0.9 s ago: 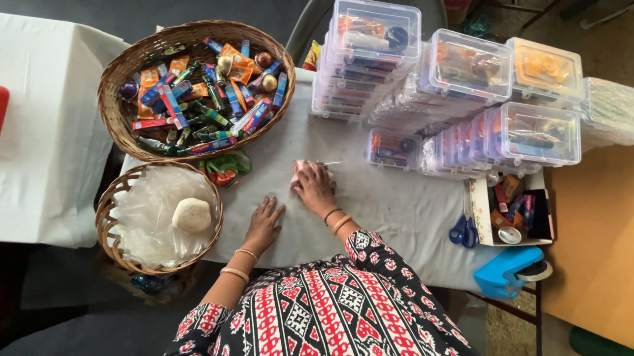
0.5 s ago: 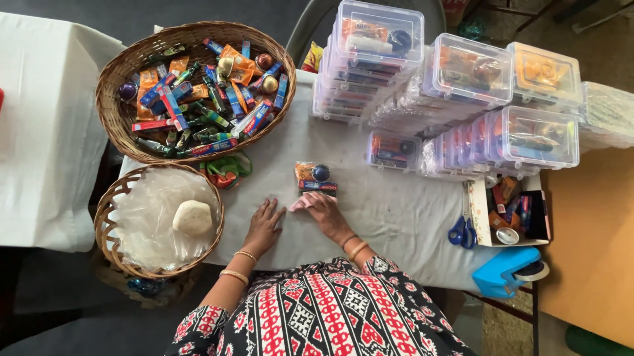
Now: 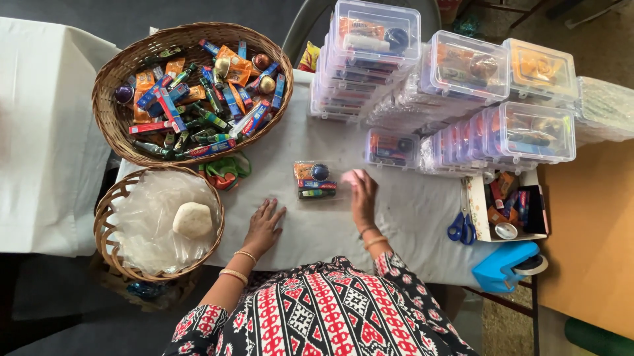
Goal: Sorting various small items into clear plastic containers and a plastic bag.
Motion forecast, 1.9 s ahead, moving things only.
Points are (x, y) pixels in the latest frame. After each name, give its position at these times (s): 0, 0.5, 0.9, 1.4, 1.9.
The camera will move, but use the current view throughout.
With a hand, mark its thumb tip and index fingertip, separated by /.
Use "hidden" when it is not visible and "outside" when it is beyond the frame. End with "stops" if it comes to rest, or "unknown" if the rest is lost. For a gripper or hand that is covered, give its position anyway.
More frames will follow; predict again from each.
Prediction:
small pink cloth: (351, 177) (355, 175) (334, 188) (347, 192) (374, 198)
right hand: (353, 187)/(354, 172) (354, 180)/(357, 166) (335, 206)/(326, 192) (343, 203)/(342, 191) (374, 213)/(373, 197)

